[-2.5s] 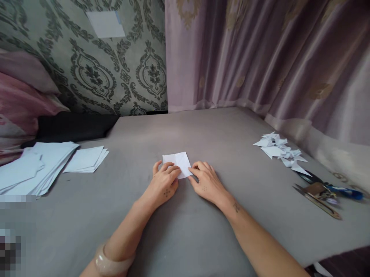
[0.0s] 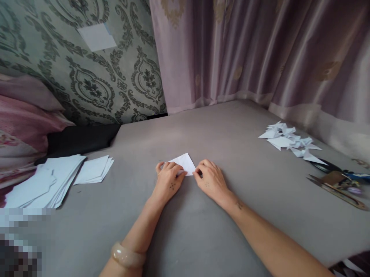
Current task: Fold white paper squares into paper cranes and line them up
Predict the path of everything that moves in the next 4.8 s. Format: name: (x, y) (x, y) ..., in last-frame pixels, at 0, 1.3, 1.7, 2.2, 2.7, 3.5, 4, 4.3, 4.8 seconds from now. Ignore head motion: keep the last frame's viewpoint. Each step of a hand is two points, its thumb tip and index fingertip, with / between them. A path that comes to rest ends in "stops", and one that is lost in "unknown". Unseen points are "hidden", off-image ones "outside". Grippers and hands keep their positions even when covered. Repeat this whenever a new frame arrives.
left hand: (185, 172)/(183, 173) (177, 168)/(171, 157) (185, 174)/(187, 174) (188, 181)/(192, 175) (194, 186)/(197, 175) (180, 174)/(186, 168) (192, 184)/(198, 175) (187, 177)/(190, 175) (180, 171)/(175, 160)
right hand: (196, 171)/(196, 174) (195, 180)/(186, 178) (199, 178)/(189, 180) (205, 176)/(196, 180) (207, 176)/(200, 179) (198, 165)/(195, 166) (200, 165)/(196, 163) (195, 170)/(195, 167) (194, 169)/(191, 171)

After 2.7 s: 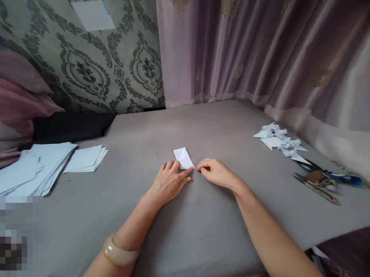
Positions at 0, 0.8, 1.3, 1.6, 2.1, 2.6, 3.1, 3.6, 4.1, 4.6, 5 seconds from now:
white folded origami paper: (183, 159) (184, 159) (183, 159) (183, 158) (177, 152) (179, 160) (178, 159) (178, 159) (177, 158) (177, 158) (180, 157)
left hand: (189, 179)/(193, 169) (177, 167)/(183, 161) (187, 177)/(194, 168) (183, 170)/(186, 169) (177, 164)/(172, 153) (180, 171)/(182, 170) (181, 168)/(182, 171) (176, 172)/(179, 169) (167, 167)/(175, 168) (172, 161)/(171, 162) (180, 168)/(183, 169)
right hand: (203, 170)/(195, 172) (195, 159)/(192, 159) (196, 159)/(193, 157) (191, 163)/(191, 161) (191, 163)/(187, 164) (192, 170)/(190, 168) (191, 167)/(189, 169) (191, 166)/(189, 166) (192, 172)/(186, 173) (192, 174)/(185, 173) (195, 176)/(186, 177)

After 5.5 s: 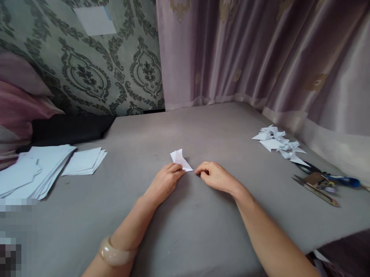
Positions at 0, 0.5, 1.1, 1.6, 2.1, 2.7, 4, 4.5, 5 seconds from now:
left hand: (181, 174)/(187, 173) (178, 177)/(193, 171) (177, 175)/(183, 174) (176, 171)/(181, 170) (173, 173)/(183, 164) (173, 171)/(179, 172) (173, 175)/(178, 162) (173, 167)/(173, 154) (181, 173)/(186, 173)
right hand: (204, 173)/(194, 176) (203, 172)/(194, 173) (188, 168)/(187, 167) (192, 169)/(186, 170) (193, 169)/(187, 169) (197, 169)/(184, 167) (192, 172)/(187, 173) (194, 178)/(187, 178) (198, 179)/(189, 183)

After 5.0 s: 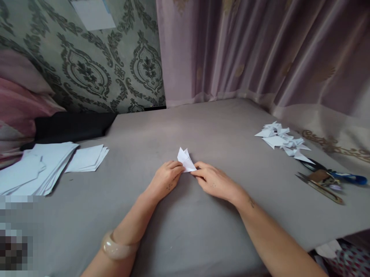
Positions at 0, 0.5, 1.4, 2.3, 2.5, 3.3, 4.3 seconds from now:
left hand: (182, 170)/(187, 170) (184, 176)/(192, 173) (182, 173)/(189, 173) (181, 171)/(186, 174) (182, 170)/(187, 172) (178, 169)/(183, 169) (184, 167)/(184, 159)
right hand: (200, 176)/(191, 180) (208, 173)/(200, 177) (193, 170)/(193, 168) (199, 170)/(197, 174) (197, 169)/(196, 172) (200, 169)/(195, 169) (197, 169)/(191, 172)

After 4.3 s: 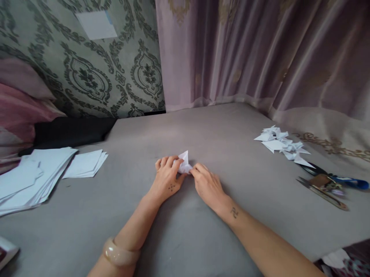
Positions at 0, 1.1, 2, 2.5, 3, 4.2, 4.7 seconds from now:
left hand: (184, 172)/(184, 163) (180, 172)/(184, 170) (181, 179)/(192, 174) (181, 180)/(194, 174) (182, 177)/(189, 174) (172, 162)/(172, 164) (176, 165)/(176, 167)
right hand: (197, 174)/(191, 177) (200, 183)/(187, 180) unknown

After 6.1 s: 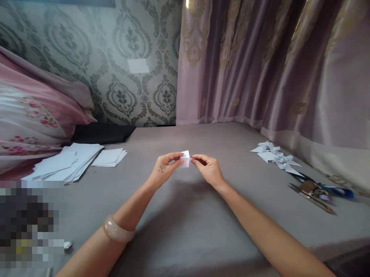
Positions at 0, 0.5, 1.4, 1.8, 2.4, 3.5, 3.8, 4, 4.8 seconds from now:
white folded origami paper: (185, 159) (185, 161) (186, 169) (184, 169) (186, 174) (189, 169) (190, 172) (188, 169) (186, 169)
left hand: (185, 160)/(185, 156) (184, 160)/(185, 159) (184, 167)/(184, 168) (186, 165)/(182, 168) (188, 168)/(187, 171) (191, 169)/(190, 173) (192, 170)/(191, 175) (188, 168)/(188, 173) (181, 168)/(185, 169)
right hand: (193, 160)/(190, 158) (189, 160)/(187, 160) (189, 166)/(188, 167) (190, 167)/(188, 168) (187, 168)/(189, 166) (190, 164)/(189, 166) (191, 164)/(191, 169) (192, 162)/(189, 168) (192, 170)/(185, 170)

